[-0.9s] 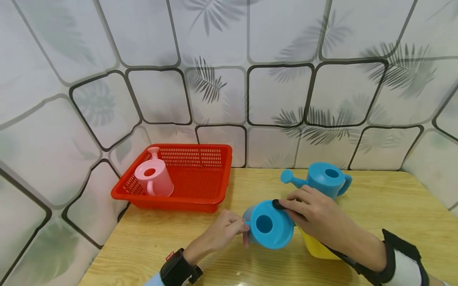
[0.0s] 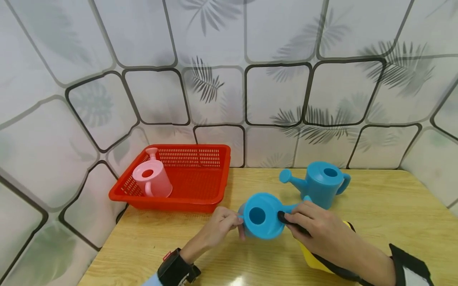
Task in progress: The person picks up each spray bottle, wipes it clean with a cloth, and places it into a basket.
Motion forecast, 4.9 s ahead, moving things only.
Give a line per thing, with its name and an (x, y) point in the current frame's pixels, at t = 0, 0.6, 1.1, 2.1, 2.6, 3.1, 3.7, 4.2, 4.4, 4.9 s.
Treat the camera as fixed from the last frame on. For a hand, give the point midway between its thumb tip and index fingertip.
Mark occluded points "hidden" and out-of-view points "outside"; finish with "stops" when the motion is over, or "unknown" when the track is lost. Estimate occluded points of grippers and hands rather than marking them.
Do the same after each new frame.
blue plastic watering can: (263, 216) (262, 214) (261, 213) (278, 238) (274, 237) (268, 220) (268, 219) (277, 238) stops
yellow and dark gray cloth: (318, 259) (336, 232) (339, 233) (337, 212) (328, 213) (322, 218) (322, 218) (331, 215) (338, 218) (327, 248)
left hand: (242, 228) (247, 229) (246, 235) (255, 258) (254, 256) (250, 250) (249, 250) (254, 259) (255, 262) (255, 262)
right hand: (286, 224) (276, 242) (282, 235) (265, 207) (263, 230) (266, 262) (268, 260) (272, 231) (275, 220) (277, 212)

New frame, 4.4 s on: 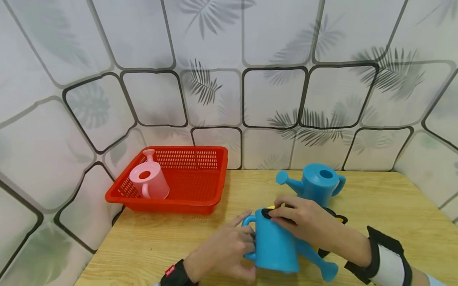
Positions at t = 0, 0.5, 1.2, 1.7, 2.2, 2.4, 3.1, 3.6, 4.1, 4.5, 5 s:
blue plastic watering can: (276, 241) (275, 242) (272, 238) (262, 229) (260, 228) (261, 228) (266, 239) (268, 242) (268, 241) (263, 233) (260, 229)
yellow and dark gray cloth: (333, 218) (324, 248) (326, 217) (318, 224) (318, 224) (319, 224) (326, 217) (304, 239) (306, 243) (325, 221) (324, 225)
left hand: (253, 263) (253, 263) (250, 259) (242, 253) (240, 252) (241, 251) (244, 262) (245, 264) (245, 263) (242, 255) (240, 253)
right hand: (273, 220) (274, 212) (273, 232) (273, 266) (275, 271) (276, 267) (280, 230) (281, 218) (283, 222) (284, 240) (283, 267)

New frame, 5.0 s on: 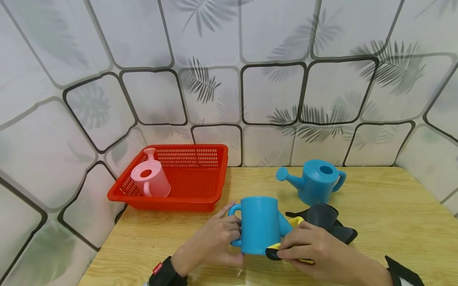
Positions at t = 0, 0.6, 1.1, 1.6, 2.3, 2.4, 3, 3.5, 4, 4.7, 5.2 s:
blue plastic watering can: (260, 226) (260, 227) (264, 232) (265, 234) (265, 236) (265, 236) (262, 232) (258, 226) (260, 230) (256, 230) (256, 230)
yellow and dark gray cloth: (323, 221) (323, 219) (326, 215) (303, 236) (304, 237) (304, 237) (324, 215) (321, 219) (306, 239) (313, 218) (315, 219)
left hand: (240, 249) (241, 251) (242, 256) (242, 258) (242, 259) (241, 258) (240, 256) (238, 250) (238, 252) stops
right hand: (282, 262) (282, 256) (284, 231) (284, 216) (288, 216) (288, 215) (287, 227) (289, 250) (289, 223) (300, 251) (301, 254)

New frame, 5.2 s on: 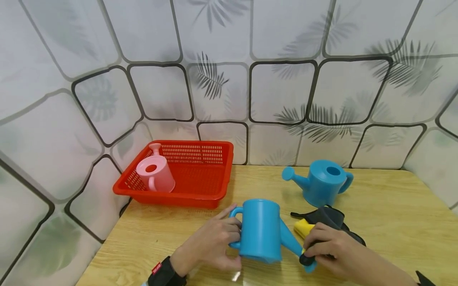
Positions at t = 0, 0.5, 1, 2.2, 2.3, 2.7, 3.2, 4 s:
blue plastic watering can: (260, 230) (266, 237) (274, 247) (182, 156) (181, 156) (181, 164) (191, 173) (190, 174)
yellow and dark gray cloth: (322, 221) (324, 222) (320, 241) (329, 240) stops
left hand: (239, 252) (242, 257) (246, 265) (181, 182) (180, 182) (179, 183) (178, 185) (182, 186)
right hand: (307, 256) (304, 258) (312, 222) (338, 226) stops

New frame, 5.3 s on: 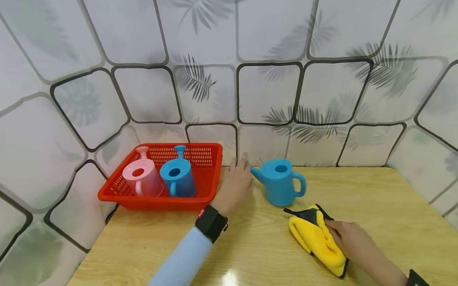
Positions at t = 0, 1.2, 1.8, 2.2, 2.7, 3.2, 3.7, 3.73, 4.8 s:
blue plastic watering can: (278, 182) (257, 202) (266, 216) (266, 218) (266, 221) (264, 207) (260, 207) (260, 207) (262, 216)
yellow and dark gray cloth: (318, 239) (324, 212) (303, 231) (300, 233) (320, 212) (314, 222) (309, 223) (309, 223) (315, 220)
left hand: (256, 171) (234, 190) (246, 198) (247, 200) (248, 202) (241, 198) (234, 197) (234, 197) (236, 204)
right hand: (326, 228) (309, 157) (259, 196) (258, 203) (260, 212) (259, 240) (259, 247) (260, 248) (259, 232)

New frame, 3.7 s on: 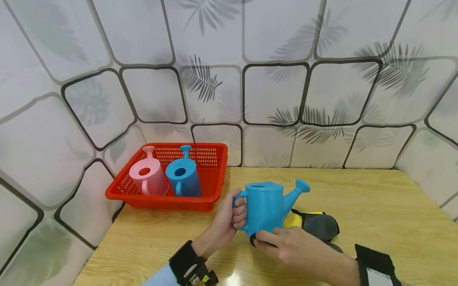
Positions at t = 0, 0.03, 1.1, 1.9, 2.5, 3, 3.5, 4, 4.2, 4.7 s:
blue plastic watering can: (265, 208) (265, 208) (267, 217) (266, 224) (265, 224) (264, 219) (261, 214) (259, 213) (260, 213) (262, 219)
yellow and dark gray cloth: (315, 225) (315, 225) (321, 222) (303, 247) (303, 250) (322, 226) (315, 227) (313, 227) (314, 227) (317, 225)
left hand: (239, 198) (239, 198) (241, 205) (241, 208) (239, 207) (238, 205) (234, 204) stops
right hand: (264, 249) (264, 249) (264, 233) (269, 214) (268, 220) (268, 229) (262, 244) (270, 255) (273, 255) (269, 243)

